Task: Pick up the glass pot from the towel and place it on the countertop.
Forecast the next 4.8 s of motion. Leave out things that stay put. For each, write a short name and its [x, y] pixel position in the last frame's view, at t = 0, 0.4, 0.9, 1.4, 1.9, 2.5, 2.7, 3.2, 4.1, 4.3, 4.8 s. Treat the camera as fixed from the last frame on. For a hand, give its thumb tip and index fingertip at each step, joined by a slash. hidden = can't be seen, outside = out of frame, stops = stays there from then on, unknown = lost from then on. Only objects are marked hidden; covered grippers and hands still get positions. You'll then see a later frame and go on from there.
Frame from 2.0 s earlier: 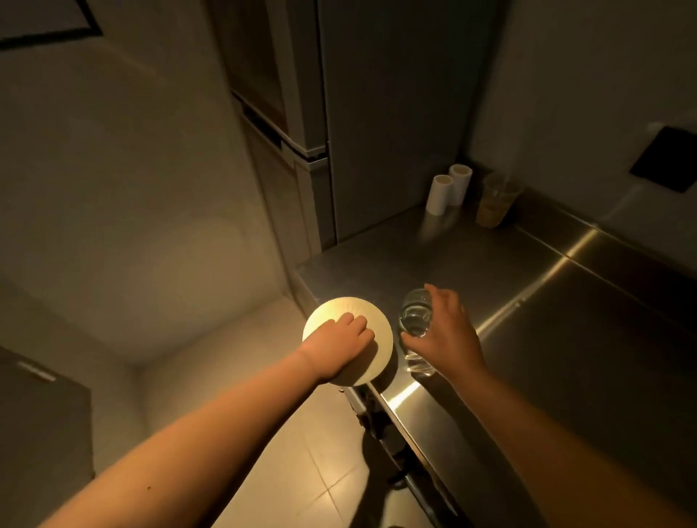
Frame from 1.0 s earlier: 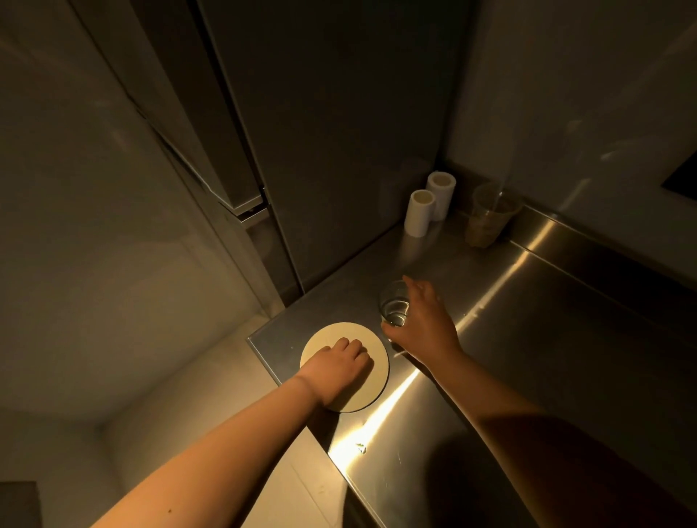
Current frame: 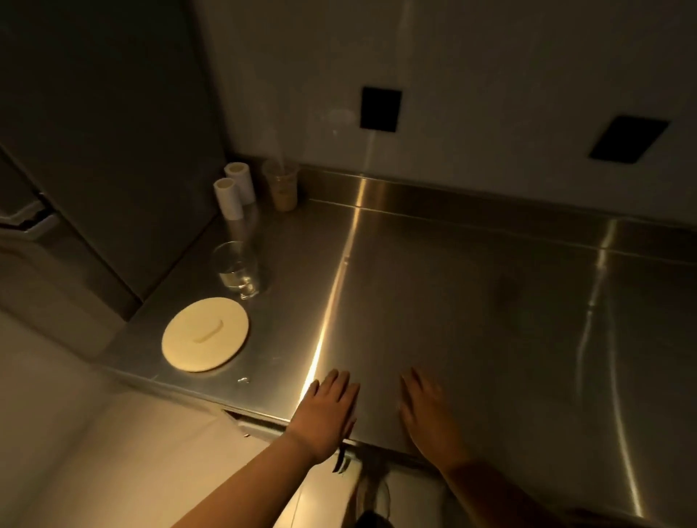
left hand: [356, 409]/[358, 373] [454, 444]/[456, 406] [643, 467]/[634, 429] outside outside outside outside outside outside outside outside
right hand: [398, 391]/[402, 362] [537, 488]/[537, 447] outside outside outside outside outside outside outside outside outside

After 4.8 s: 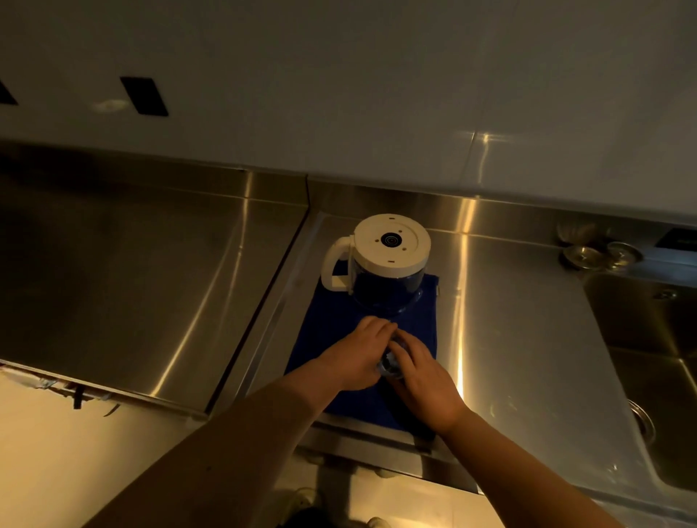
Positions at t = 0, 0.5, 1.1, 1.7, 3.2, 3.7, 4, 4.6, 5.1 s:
glass pot with cream handle and base: [389, 265] [389, 265] [389, 265] [388, 261] [409, 259] [385, 253] [386, 253] [404, 267] [400, 268]
empty glass cup with label: [390, 359] [407, 345] [399, 354] [405, 355] stops
left hand: [387, 364]/[393, 316] [405, 365]/[405, 314] [397, 333]/[405, 291] [331, 269]/[335, 229] [368, 244]/[374, 221] [374, 227]/[390, 201] [368, 235]/[376, 209] [389, 247]/[395, 220] [374, 259]/[377, 231]
right hand: [387, 379]/[388, 339] [410, 382]/[405, 365] [402, 336]/[401, 319] [351, 270]/[354, 232] [381, 247]/[380, 222] [389, 237]/[391, 213] [378, 256]/[379, 211] [392, 273]/[393, 226] [379, 263]/[374, 236]

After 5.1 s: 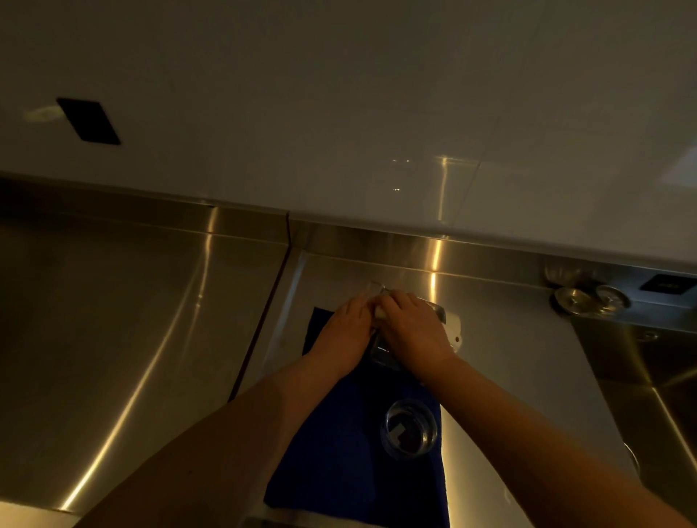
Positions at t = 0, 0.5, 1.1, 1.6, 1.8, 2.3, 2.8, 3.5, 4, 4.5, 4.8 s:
glass pot with cream handle and base: [399, 328] [390, 311] [391, 313] [402, 320] [416, 330] stops
left hand: [373, 326]/[375, 293] [374, 296]/[385, 266] [392, 303]/[393, 285] [413, 328]/[405, 318] [426, 348]/[426, 337] [429, 359]/[428, 342] [440, 430]/[441, 385] [431, 451]/[433, 400] [424, 455]/[432, 401] [426, 454]/[430, 396] [419, 453]/[422, 398]
right hand: [381, 335]/[376, 304] [388, 307]/[390, 280] [399, 321]/[391, 289] [409, 327]/[411, 323] [425, 354]/[424, 346] [427, 364]/[429, 357] [428, 362]/[432, 358] [423, 364]/[428, 358] [423, 364]/[428, 357] [421, 363]/[427, 358] [419, 361]/[416, 359]

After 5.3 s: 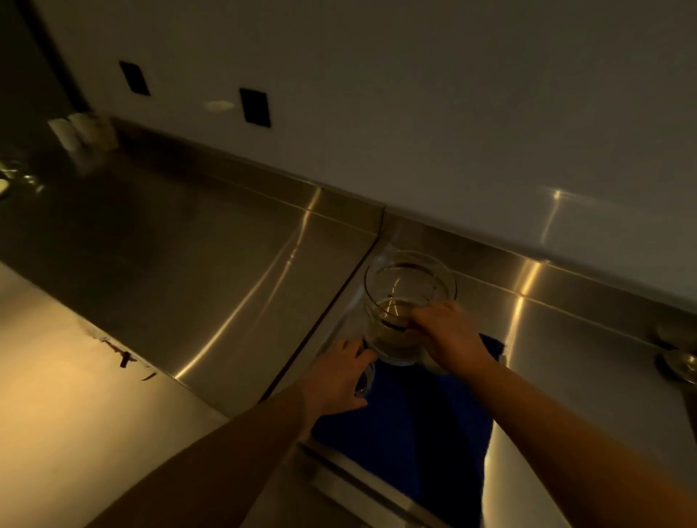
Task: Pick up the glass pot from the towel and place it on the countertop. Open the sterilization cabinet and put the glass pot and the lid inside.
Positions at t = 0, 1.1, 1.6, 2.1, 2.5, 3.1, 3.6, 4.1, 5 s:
glass pot with cream handle and base: [406, 307] [150, 256] [97, 208] [79, 189] [76, 182] [73, 177] [71, 176] [76, 182] [76, 182]
empty glass cup with label: [360, 376] [85, 298] [37, 248] [5, 212] [1, 204] [19, 208] [23, 209] [12, 211] [12, 211]
left hand: [368, 400]/[378, 347] [71, 303]/[75, 262] [24, 244]/[27, 212] outside outside outside/[11, 179] [5, 202]/[15, 181] outside outside
right hand: [411, 336]/[405, 329] [99, 258]/[94, 255] [52, 199]/[48, 200] [20, 177]/[21, 177] [18, 172]/[17, 169] [17, 166]/[12, 164] [13, 165]/[8, 162] outside outside

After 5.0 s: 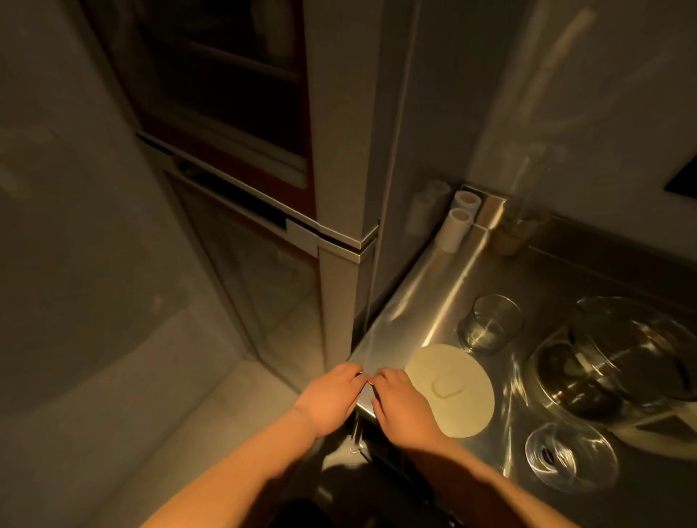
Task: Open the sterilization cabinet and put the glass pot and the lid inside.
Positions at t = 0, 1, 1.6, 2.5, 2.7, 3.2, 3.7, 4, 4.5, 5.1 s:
lower glass door of sterilization cabinet: [267, 288] [236, 293] [233, 291] [202, 308] [186, 316] [167, 332] [148, 339] [131, 356] [139, 388] [148, 473]
left hand: [362, 388]/[372, 370] [205, 213]/[222, 186] [213, 214]/[223, 184] [186, 257]/[184, 213] [157, 247]/[150, 201] [130, 247]/[141, 205] [130, 260]/[167, 231] [130, 275]/[170, 249] [129, 321]/[178, 286] [153, 389]/[203, 336]
right hand: [373, 392]/[366, 374] [228, 232]/[236, 194] [235, 228]/[239, 195] [211, 247]/[208, 227] [188, 241]/[191, 211] [166, 248]/[184, 219] [175, 242]/[203, 222] [171, 262]/[199, 236] [157, 302]/[193, 272] [162, 364]/[205, 323]

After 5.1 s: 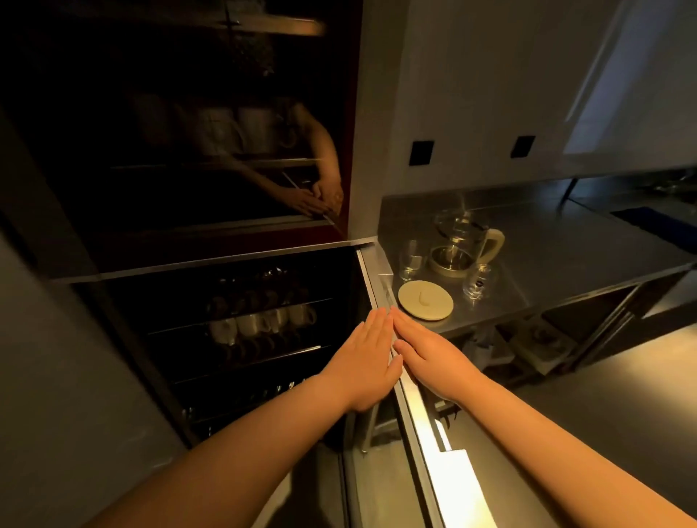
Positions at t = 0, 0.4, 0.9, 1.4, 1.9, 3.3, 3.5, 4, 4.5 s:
lower glass door of sterilization cabinet: [403, 441] [411, 410] [401, 386] [385, 330] [385, 330] hidden hidden hidden hidden
left hand: [402, 348]/[394, 306] [405, 327]/[405, 285] [402, 285]/[419, 269] [431, 273]/[442, 261] [444, 282]/[451, 277] [431, 299]/[435, 289] [431, 299]/[435, 290] [426, 300]/[432, 290] [422, 298]/[428, 291]
right hand: [390, 338]/[384, 304] [403, 314]/[399, 281] [391, 290]/[397, 265] [439, 276]/[447, 261] [459, 253]/[467, 241] [451, 239]/[453, 232] [453, 241]/[452, 234] [451, 238]/[451, 236] [451, 236]/[450, 235]

